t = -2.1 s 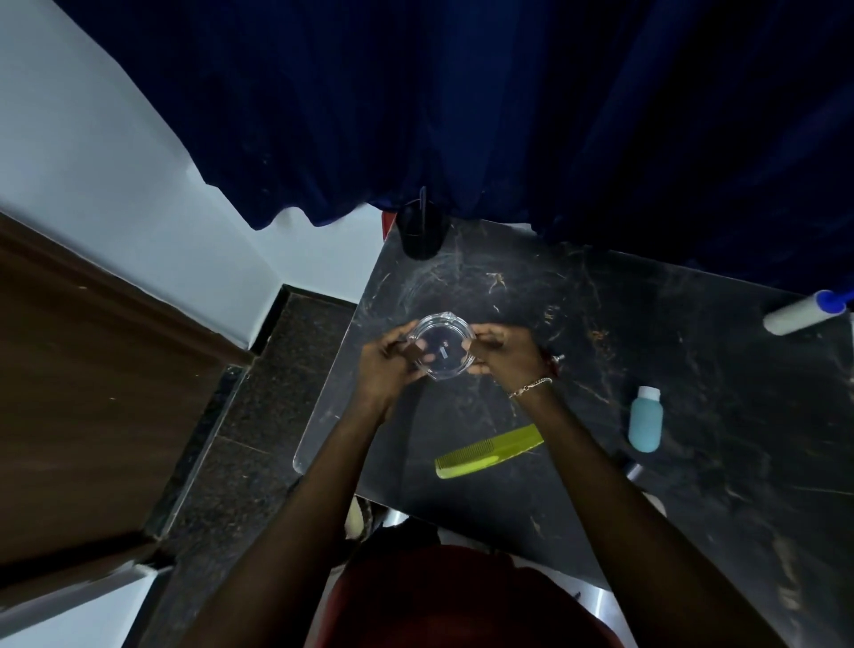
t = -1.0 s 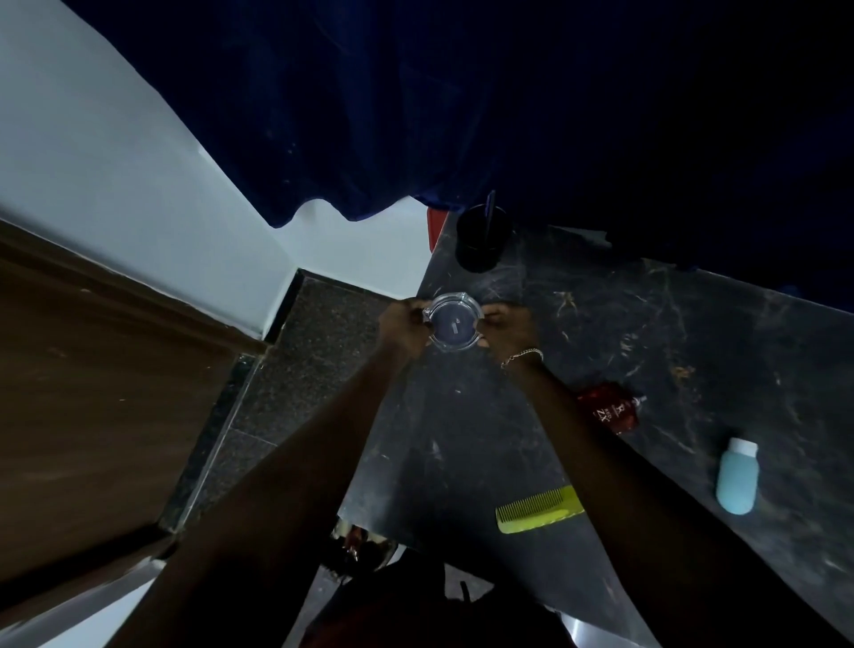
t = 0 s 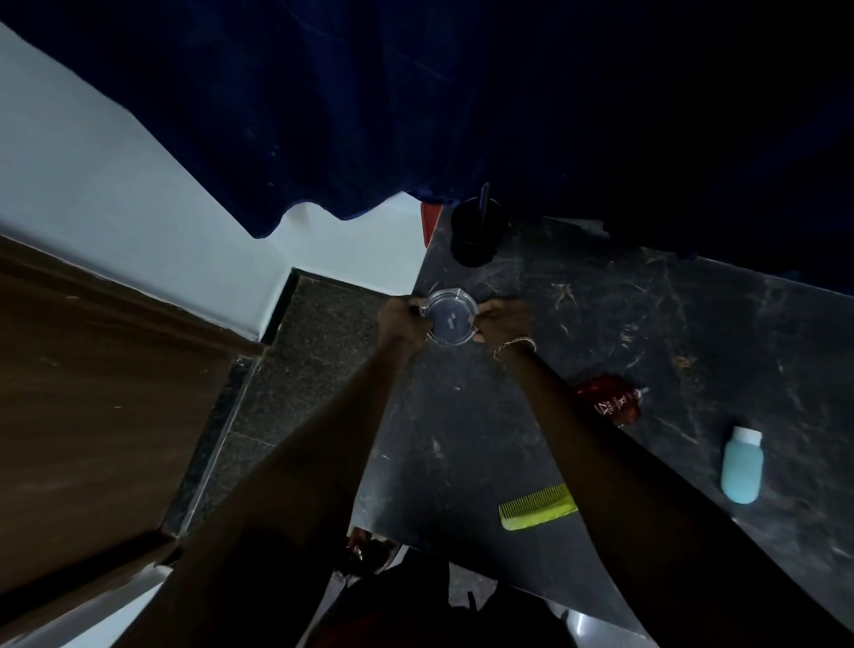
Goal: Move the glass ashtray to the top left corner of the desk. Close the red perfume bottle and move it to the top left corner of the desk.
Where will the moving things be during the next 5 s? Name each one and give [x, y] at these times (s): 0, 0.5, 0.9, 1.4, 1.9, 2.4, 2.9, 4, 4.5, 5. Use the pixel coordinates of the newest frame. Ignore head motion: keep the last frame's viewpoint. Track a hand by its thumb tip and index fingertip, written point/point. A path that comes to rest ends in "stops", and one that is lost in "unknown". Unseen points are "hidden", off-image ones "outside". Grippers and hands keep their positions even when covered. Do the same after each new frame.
red perfume bottle: [610, 402] [610, 402] [610, 402] [610, 402] [610, 402] [610, 402] [616, 403] [693, 504] [840, 601] outside
silver perfume cap: [740, 534] [740, 534] [740, 534] [740, 534] [740, 534] [675, 472] [665, 453] [841, 506] outside outside
left hand: [428, 324]/[428, 310] [427, 332]/[418, 312] [497, 394]/[487, 337] [656, 470]/[655, 408] [720, 534]/[696, 468] [665, 459]/[647, 400] [628, 449]/[625, 387] [745, 587]/[710, 494] outside outside
right hand: [473, 323]/[475, 319] [482, 326]/[496, 298] [529, 397]/[561, 342] [676, 482]/[715, 430] [752, 523]/[748, 497] [687, 477]/[688, 450] [640, 451]/[647, 450] [836, 512]/[823, 475] outside outside

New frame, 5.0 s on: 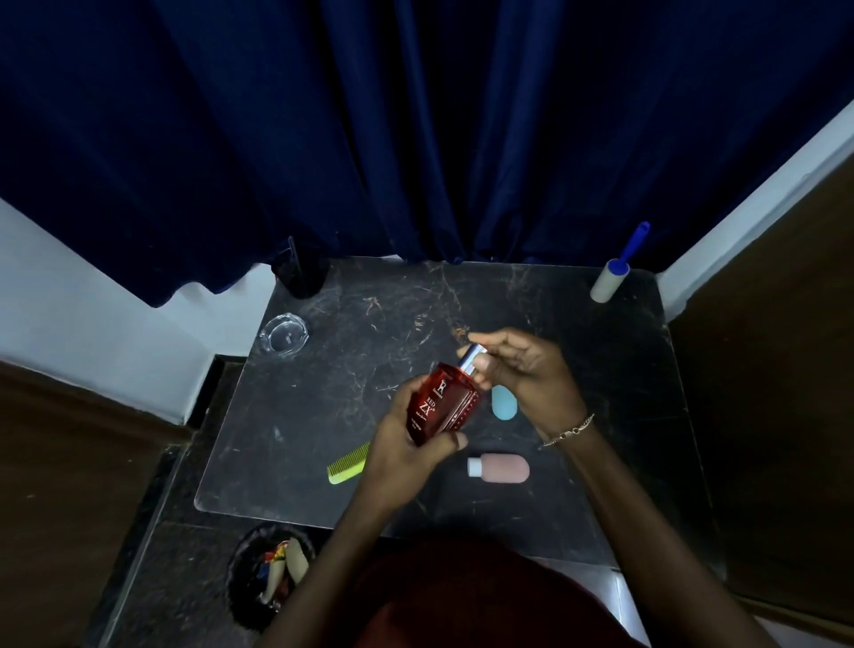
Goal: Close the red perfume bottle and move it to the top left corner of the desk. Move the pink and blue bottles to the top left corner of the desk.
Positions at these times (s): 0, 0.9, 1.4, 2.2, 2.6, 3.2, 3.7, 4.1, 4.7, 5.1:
red perfume bottle: [442, 405] [370, 346] [347, 280] [354, 275] stops
silver perfume cap: [472, 358] [373, 308] [342, 261] stops
pink bottle with white cap: [500, 468] [500, 468] [500, 468] [500, 468] [500, 468] [500, 468] [500, 468] [504, 469] [461, 426] [400, 392]
left hand: [464, 436]/[438, 377] [370, 363]/[363, 344] [345, 292]/[337, 282] [351, 289]/[346, 286] [341, 292]/[335, 282] [375, 409]/[368, 381] [463, 458]/[452, 422] [492, 480]/[492, 445] [463, 444]/[445, 427] [402, 413]/[385, 396]
right hand: [476, 360]/[469, 339] [371, 350]/[380, 335] [347, 287]/[342, 271] [355, 278]/[355, 265] [357, 290]/[369, 255] [410, 410]/[431, 370] [497, 462]/[514, 423] [504, 486]/[509, 445] [469, 449]/[477, 420] [401, 406]/[403, 403]

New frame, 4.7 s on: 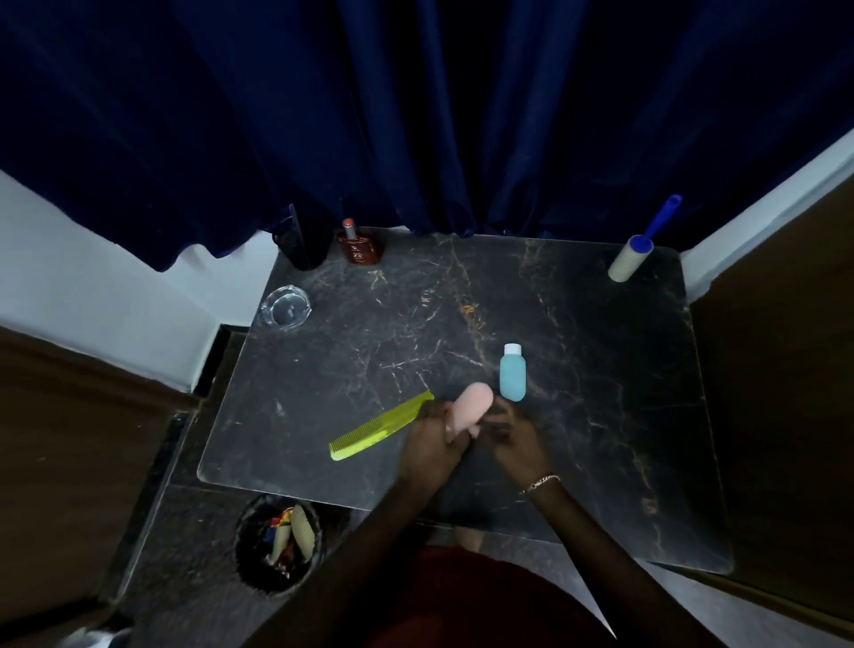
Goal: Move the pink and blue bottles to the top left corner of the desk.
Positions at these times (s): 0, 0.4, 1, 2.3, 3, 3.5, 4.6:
pink bottle with white cap: [468, 408] [406, 371] [352, 291] stops
light blue bottle with white cap: [512, 374] [512, 374] [512, 374] [512, 374] [512, 374] [514, 370] [371, 338]
left hand: [470, 426]/[452, 408] [407, 393]/[390, 375] [334, 303]/[346, 294] [333, 318]/[325, 287] [479, 370]/[472, 333] [500, 379]/[505, 361] [366, 355]/[363, 341]
right hand: [475, 432]/[486, 403] [407, 385]/[409, 382] [361, 295]/[360, 288] [352, 319]/[369, 285] [498, 370]/[521, 346] [510, 379]/[520, 370] [370, 347]/[378, 335]

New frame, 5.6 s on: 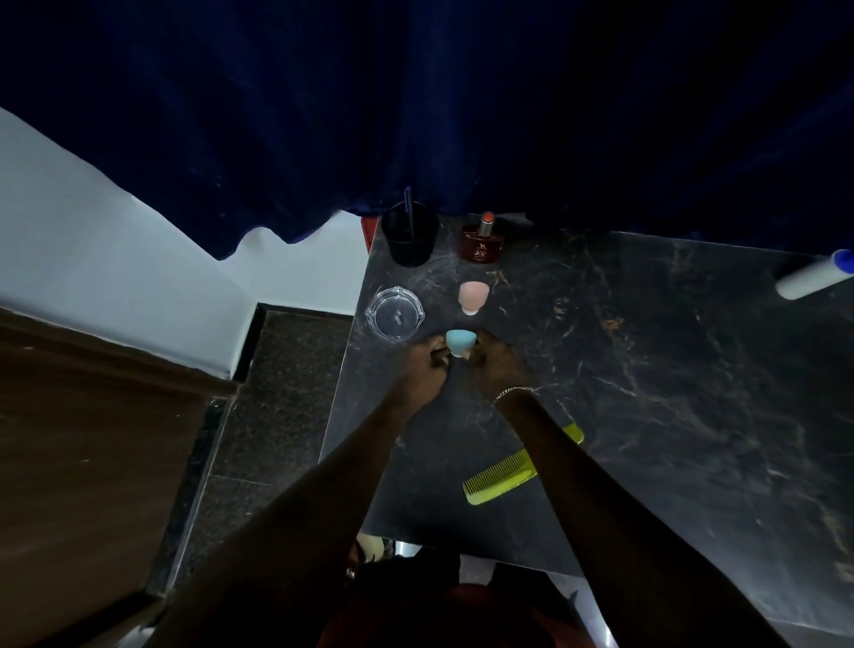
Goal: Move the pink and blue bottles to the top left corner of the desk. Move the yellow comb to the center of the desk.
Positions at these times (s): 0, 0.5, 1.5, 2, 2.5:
yellow comb: [518, 469] [518, 469] [520, 463] [561, 434] [550, 343]
left hand: [439, 361]/[448, 341] [443, 365]/[438, 337] [503, 479]/[499, 430] [544, 453]/[514, 406] [532, 360]/[538, 348]
right hand: [472, 356]/[470, 334] [475, 369]/[496, 328] [549, 476]/[546, 434] [583, 454]/[583, 443] [558, 358]/[569, 352]

